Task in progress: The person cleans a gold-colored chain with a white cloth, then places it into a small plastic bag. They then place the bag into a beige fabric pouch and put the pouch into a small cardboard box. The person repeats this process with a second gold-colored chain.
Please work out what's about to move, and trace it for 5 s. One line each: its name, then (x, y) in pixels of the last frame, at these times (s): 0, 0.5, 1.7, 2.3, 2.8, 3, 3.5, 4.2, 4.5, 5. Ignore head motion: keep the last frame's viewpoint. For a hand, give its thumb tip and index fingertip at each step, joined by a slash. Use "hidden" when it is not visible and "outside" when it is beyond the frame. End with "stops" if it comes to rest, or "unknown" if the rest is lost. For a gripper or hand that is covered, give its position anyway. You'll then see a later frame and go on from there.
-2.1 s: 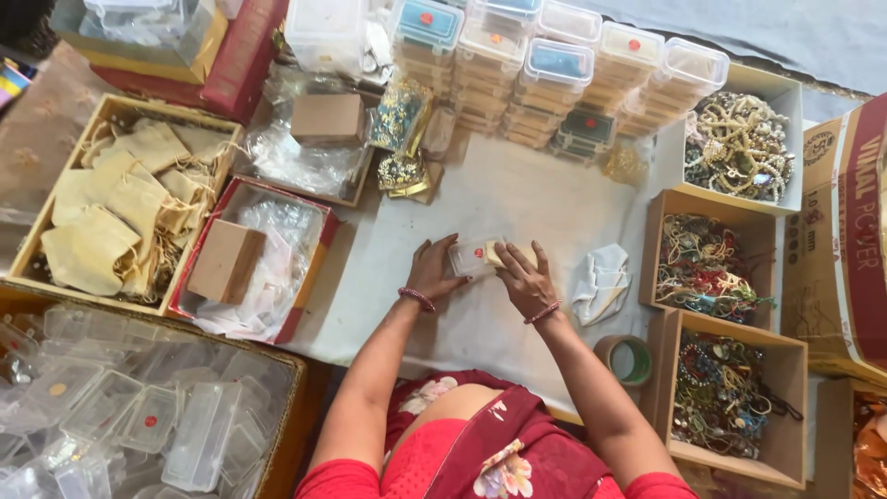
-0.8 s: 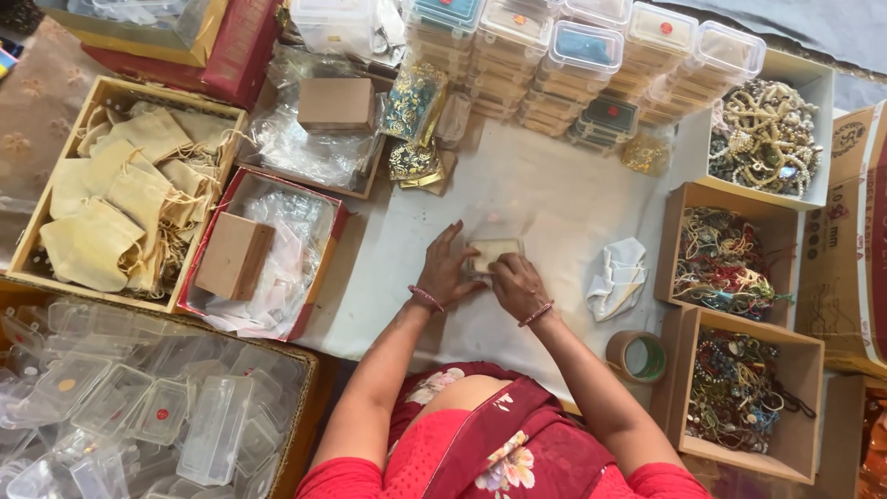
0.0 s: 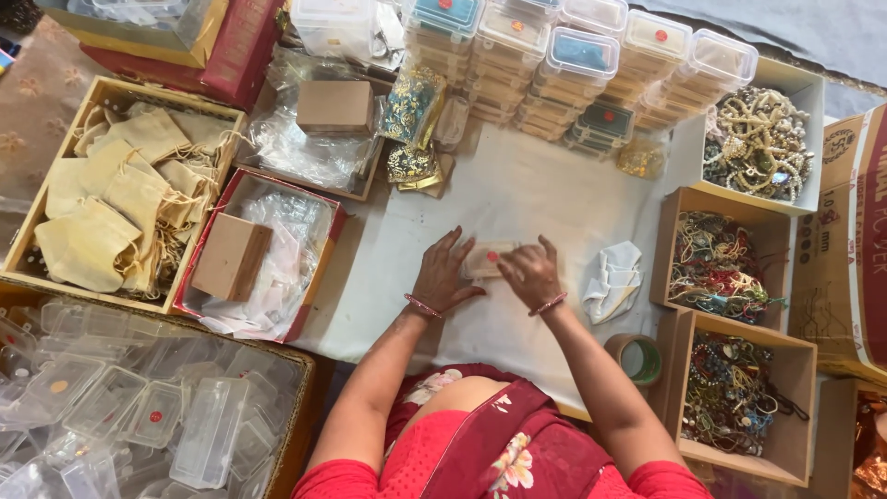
clear plastic box with red sticker: (491, 259) (492, 252) (618, 113) (633, 106) stops
gold-colored chain with cord: hidden hidden hidden hidden hidden hidden (734, 269) (798, 262) (717, 264) (509, 258)
left hand: (483, 293)/(468, 238) (485, 288)/(483, 239) (478, 267)/(473, 250) (477, 254)/(475, 243) (462, 238)/(464, 232) (462, 238)/(464, 231) (445, 229)/(447, 222) (462, 241)/(465, 237) (477, 253)/(477, 245) (487, 247)/(480, 235)
right hand: (500, 264)/(504, 255) (497, 274)/(502, 254) (594, 145)/(617, 114) (559, 296)/(557, 294) (785, 350)/(792, 347) (771, 327)/(776, 323) (749, 277)/(755, 267) (873, 236)/(882, 242) (744, 228)/(763, 227) (560, 246)/(566, 235)

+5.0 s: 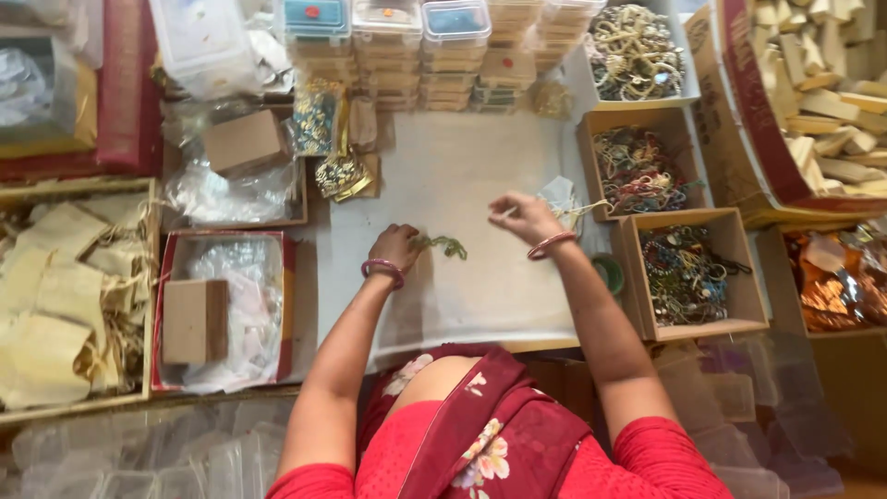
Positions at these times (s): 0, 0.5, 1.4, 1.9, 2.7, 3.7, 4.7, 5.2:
gold-colored chain with cord: (449, 245) (474, 246) (511, 253) (477, 249) (473, 244) (469, 237) (496, 239) (467, 241)
white cloth: (560, 204) (560, 204) (560, 204) (560, 204) (560, 204) (560, 204) (451, 220) (525, 201)
left hand: (426, 242)/(416, 233) (452, 223)/(452, 221) (513, 240)/(509, 218) (452, 213)/(455, 213) (466, 222)/(480, 218) (450, 218)/(449, 204) (425, 252)/(420, 244) (424, 246)/(423, 241)
right hand: (489, 219)/(491, 207) (481, 254)/(480, 242) (517, 238)/(518, 232) (504, 255)/(511, 245) (478, 240)/(481, 233) (482, 248)/(475, 247) (438, 250)/(425, 235) (525, 219)/(515, 204)

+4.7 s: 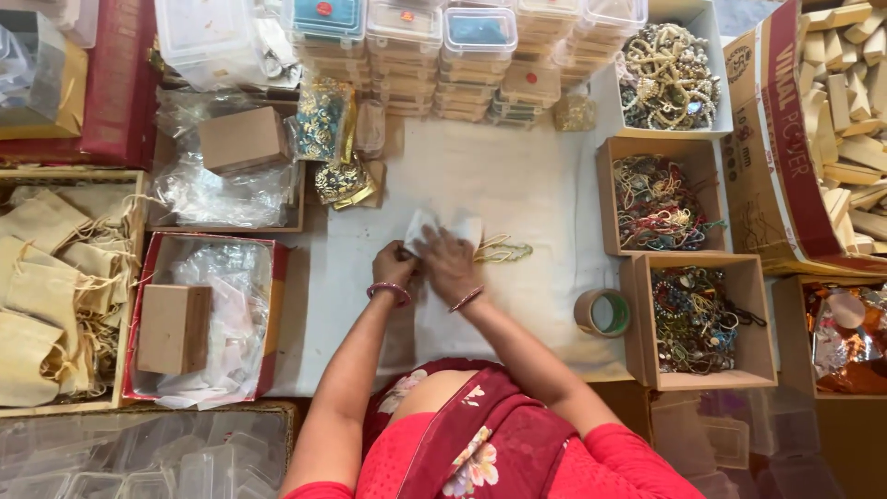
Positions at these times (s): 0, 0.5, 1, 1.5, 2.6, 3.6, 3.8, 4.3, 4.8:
gold-colored chain with cord: (492, 251) (461, 251) (458, 249) (477, 242) (462, 246) (459, 247) (468, 243) (458, 246) (478, 241)
white cloth: (442, 231) (525, 216) (507, 239) (455, 240) (480, 210) (477, 228) (536, 218) (475, 228) (430, 238)
right hand: (429, 258)/(417, 241) (525, 231)/(515, 215) (524, 265)/(502, 242) (471, 268)/(449, 250) (488, 246)/(472, 224) (496, 262)/(473, 234) (537, 246)/(531, 217) (496, 263)/(475, 234) (451, 265)/(429, 244)

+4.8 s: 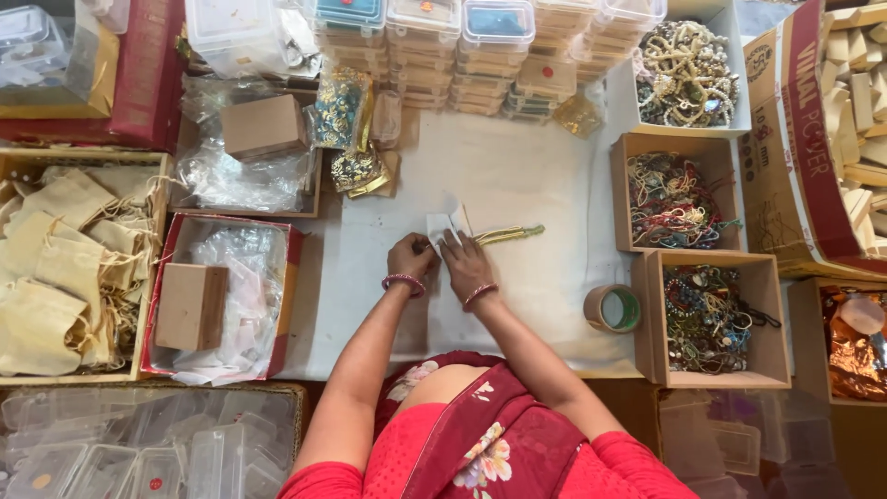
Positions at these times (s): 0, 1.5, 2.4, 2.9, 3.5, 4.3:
gold-colored chain with cord: (493, 236) (489, 236) (470, 238) (491, 236) (474, 239) (497, 235)
white cloth: (448, 226) (447, 226) (493, 226) (441, 226) (488, 210) (446, 221)
right hand: (465, 259)/(445, 237) (466, 267)/(442, 246) (505, 261)/(486, 233) (460, 266)/(437, 242) (497, 234)/(490, 225) (462, 257)/(439, 237)

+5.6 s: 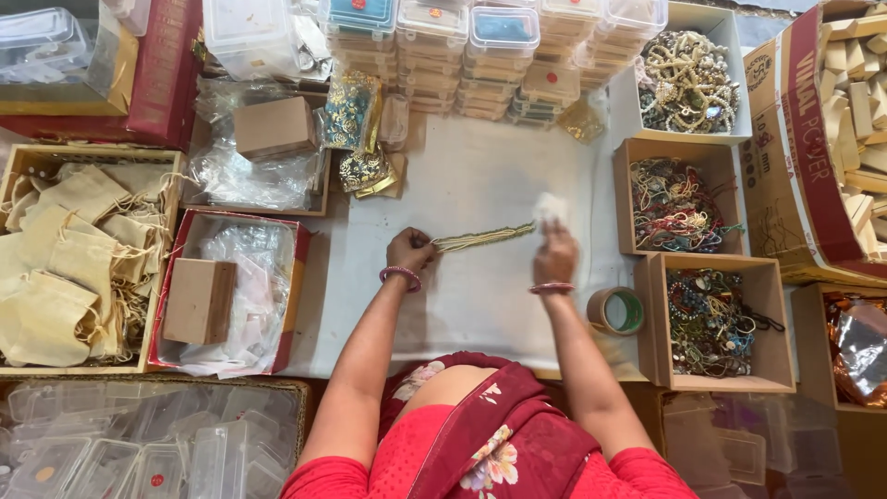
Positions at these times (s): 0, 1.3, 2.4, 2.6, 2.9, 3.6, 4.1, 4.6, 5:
gold-colored chain with cord: (484, 237) (481, 238) (500, 235) (478, 238) (480, 239) (477, 238) (483, 240) (558, 211) (521, 241)
white cloth: (550, 213) (544, 216) (455, 221) (517, 214) (465, 213) (489, 210) (547, 216) (573, 227) (465, 228)
left hand: (433, 245)/(428, 242) (429, 242)/(428, 242) (432, 243)/(427, 240) (431, 243)/(427, 240) (434, 241)/(430, 240) (433, 241)/(428, 240) (433, 242)/(430, 240) (547, 217)/(545, 209) (442, 279)/(450, 272)
right hand: (547, 242)/(544, 220) (545, 244)/(537, 223) (455, 267)/(455, 237) (507, 251)/(509, 224) (484, 245)/(468, 228) (494, 238)/(482, 223) (550, 255)/(536, 225) (574, 261)/(567, 235) (492, 264)/(469, 242)

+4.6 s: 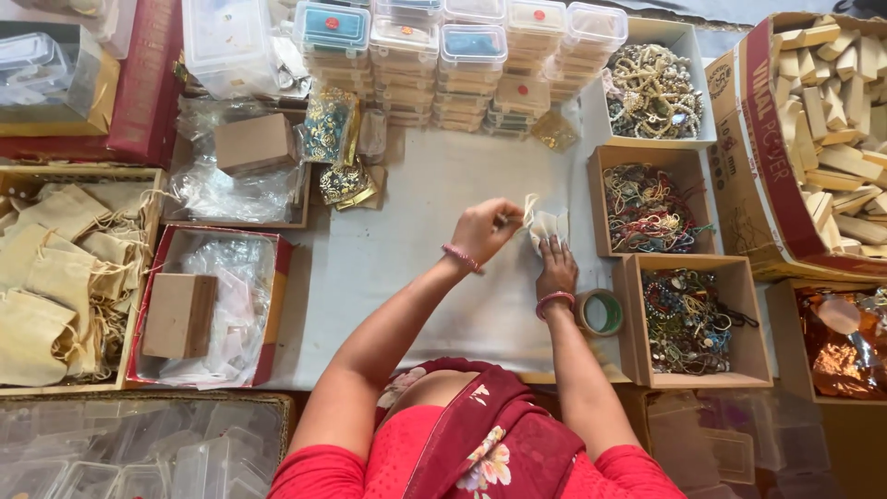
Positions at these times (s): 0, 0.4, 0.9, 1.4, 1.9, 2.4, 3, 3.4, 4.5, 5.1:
gold-colored chain with cord: (528, 213) (497, 245) (479, 255) (476, 255) (470, 258) (488, 243) (464, 257) (485, 242) (470, 253) (470, 252)
white cloth: (549, 230) (443, 235) (527, 215) (502, 225) (476, 235) (448, 238) (473, 233) (443, 243) (487, 225) (543, 229)
left hand: (518, 220)/(516, 212) (422, 286)/(429, 279) (426, 286)/(433, 280) (427, 283)/(436, 276) (428, 284)/(436, 277) (434, 278)/(434, 275) (432, 279)/(433, 277) (433, 275)/(431, 274) (437, 262)/(428, 248) (441, 267)/(440, 258)
right hand: (552, 263)/(543, 239) (471, 270)/(448, 249) (535, 253)/(524, 227) (518, 261)/(497, 239) (499, 272)/(478, 248) (474, 274)/(450, 253) (501, 275)/(478, 248) (462, 283)/(441, 262) (511, 258)/(495, 239) (475, 258)/(471, 229)

